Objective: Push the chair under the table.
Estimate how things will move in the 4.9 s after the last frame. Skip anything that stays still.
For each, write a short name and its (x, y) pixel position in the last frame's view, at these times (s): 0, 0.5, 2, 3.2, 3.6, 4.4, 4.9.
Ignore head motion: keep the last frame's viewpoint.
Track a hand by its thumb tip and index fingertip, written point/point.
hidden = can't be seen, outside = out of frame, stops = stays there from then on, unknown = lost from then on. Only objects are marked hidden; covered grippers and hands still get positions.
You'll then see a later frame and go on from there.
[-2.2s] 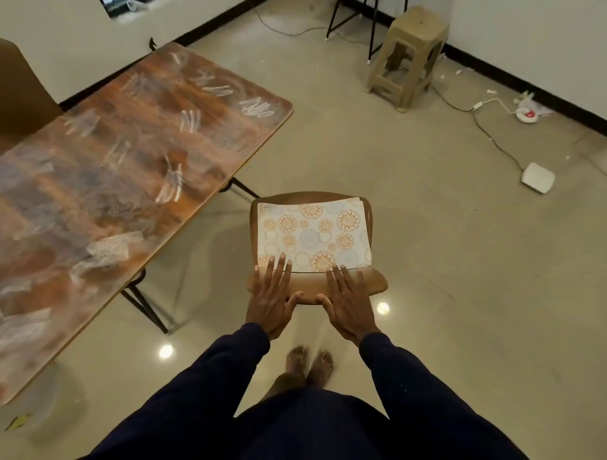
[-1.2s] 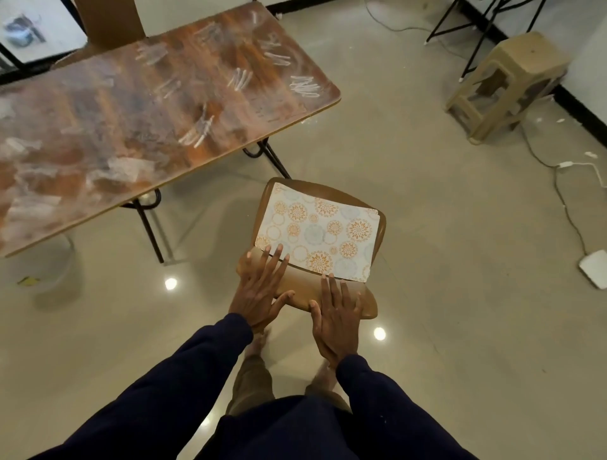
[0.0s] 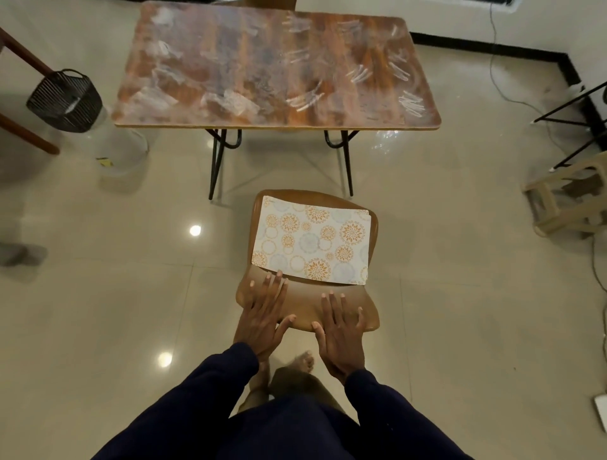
brown chair with patterned mat: (309, 261) (313, 257) (298, 201) (278, 195) (289, 206) (297, 232) (293, 238)
left hand: (291, 312)/(280, 283) (292, 312)/(283, 282) (304, 251)/(286, 226) (260, 243)/(263, 218) (267, 253)/(267, 227) (289, 283)/(275, 257) (281, 291)/(270, 268)
right hand: (316, 317)/(326, 300) (315, 323)/(324, 295) (330, 242)/(327, 225) (292, 241)/(298, 228) (297, 256)/(305, 238) (315, 284)/(317, 271) (308, 292)/(319, 271)

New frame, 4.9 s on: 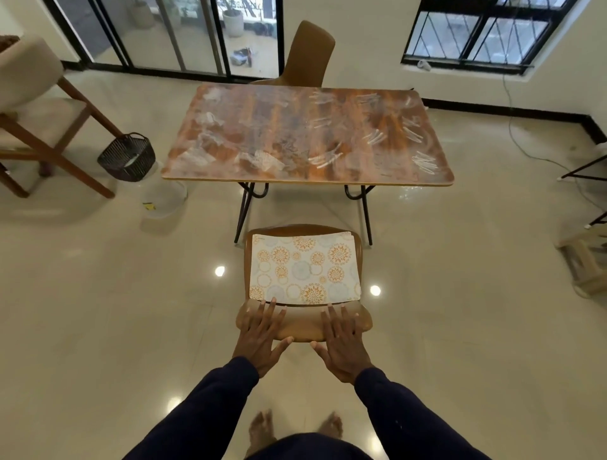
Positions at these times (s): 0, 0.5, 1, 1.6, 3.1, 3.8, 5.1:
left hand: (288, 336)/(280, 311) (280, 342)/(276, 315) (287, 347)/(280, 318) (285, 340)/(276, 313) (281, 336)/(277, 310) (279, 326)/(277, 299) (292, 318)/(286, 288)
right hand: (315, 339)/(328, 318) (308, 349)/(323, 330) (314, 350)/(325, 333) (313, 342)/(327, 327) (304, 346)/(321, 325) (303, 350)/(316, 320) (309, 329)/(323, 299)

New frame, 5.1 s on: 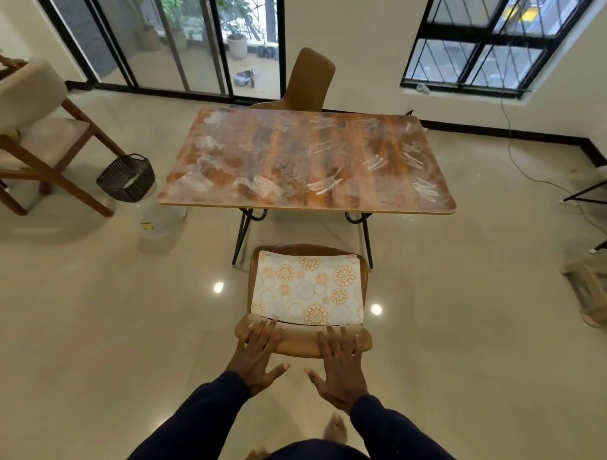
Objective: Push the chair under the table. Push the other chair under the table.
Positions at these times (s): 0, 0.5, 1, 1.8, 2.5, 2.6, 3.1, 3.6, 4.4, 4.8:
brown chair with patterned mat: (306, 302) (306, 299) (320, 141) stops
left hand: (287, 362)/(281, 327) (289, 356)/(284, 323) (328, 323)/(319, 296) (461, 232)/(443, 217) (488, 149)/(471, 143) (490, 141)/(473, 135) (476, 106)/(460, 105) (436, 74)/(423, 73) (374, 48)/(363, 59) (339, 45)/(331, 56)
right hand: (305, 375)/(321, 339) (308, 364)/(323, 336) (333, 326)/(343, 308) (474, 226)/(467, 214) (499, 148)/(491, 143) (501, 138)/(493, 134) (482, 103)/(472, 101) (439, 69)/(431, 69) (377, 44)/(368, 47) (340, 39)/(333, 43)

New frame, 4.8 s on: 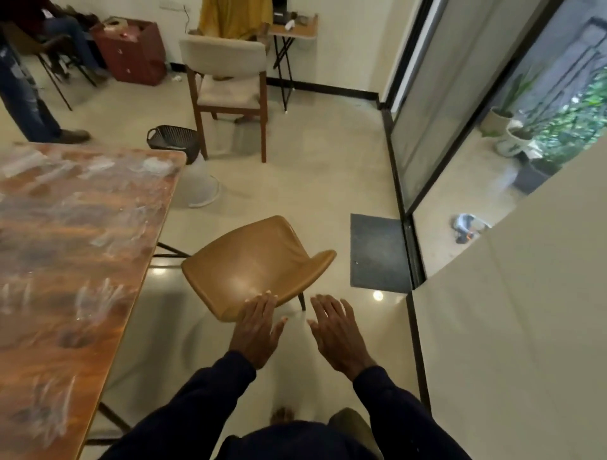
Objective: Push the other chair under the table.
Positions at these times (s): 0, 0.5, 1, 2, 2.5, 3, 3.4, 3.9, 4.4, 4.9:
plain brown chair: (256, 268) (263, 266) (264, 265) (286, 293) (287, 299) (275, 308) (259, 315) (261, 308) (267, 314) (274, 306)
left hand: (281, 315)/(270, 305) (279, 293)/(269, 299) (278, 289)/(266, 292) (344, 306)/(322, 309) (350, 316)/(330, 316) (341, 319)/(321, 321) (330, 290)/(310, 298) (328, 279)/(313, 291) (326, 261)/(310, 275) (341, 266)/(323, 278)
right hand: (313, 320)/(317, 305) (309, 275)/(308, 273) (302, 272)/(302, 272) (353, 279)/(345, 281) (358, 283)/(338, 277) (342, 283)/(320, 277) (313, 262)/(295, 263) (314, 254)/(297, 258) (298, 243)/(280, 250) (319, 242)/(299, 248)

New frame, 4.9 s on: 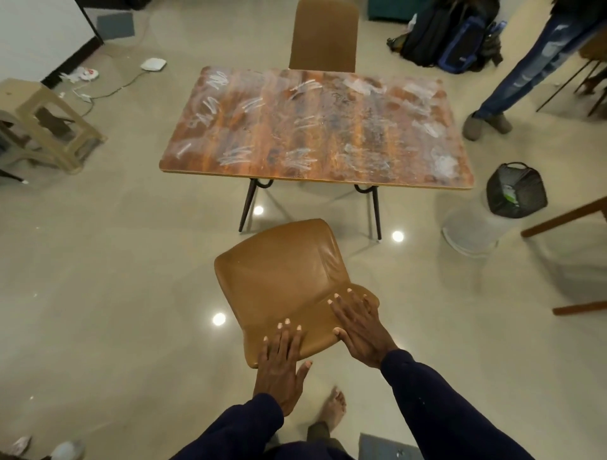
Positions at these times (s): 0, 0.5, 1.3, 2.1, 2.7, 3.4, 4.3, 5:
plain brown chair: (289, 290) (306, 300) (312, 290) (325, 287) (318, 271) (318, 264) stops
left hand: (306, 356)/(297, 333) (296, 374)/(292, 347) (295, 338)/(288, 313) (287, 317)/(286, 295) (297, 301)/(294, 282) (297, 290)/(296, 270) (297, 292)/(294, 281) (293, 285)/(293, 273)
right hand: (337, 326)/(335, 304) (335, 357)/(338, 333) (334, 347)/(334, 330) (322, 320)/(323, 306) (336, 294)/(334, 281) (334, 291)/(333, 284) (331, 290)/(330, 284) (326, 289)/(329, 287)

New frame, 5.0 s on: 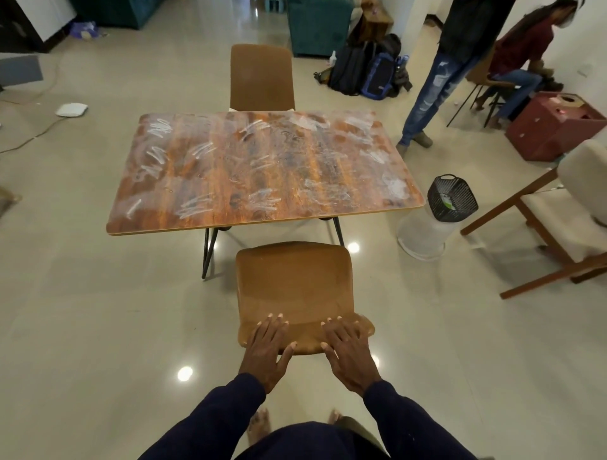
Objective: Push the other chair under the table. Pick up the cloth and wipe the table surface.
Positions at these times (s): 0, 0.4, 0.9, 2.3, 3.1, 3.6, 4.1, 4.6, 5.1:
green cloth: (448, 204) (448, 204) (448, 204) (448, 204) (448, 204) (437, 203) (461, 171) (447, 167) (398, 189)
left hand: (293, 340)/(288, 326) (320, 326)/(312, 315) (410, 276)/(397, 272) (472, 163)/(458, 168) (446, 186)/(438, 185) (436, 189)/(429, 190) (454, 165)/(445, 165) (446, 179)/(432, 181) (408, 202)/(395, 206)
right hand: (327, 337)/(326, 332) (357, 315)/(348, 308) (440, 269)/(424, 269) (487, 166)/(477, 165) (457, 204)/(451, 196) (444, 208)/(440, 202) (467, 169)/(462, 167) (445, 163)/(435, 162) (404, 183)/(397, 180)

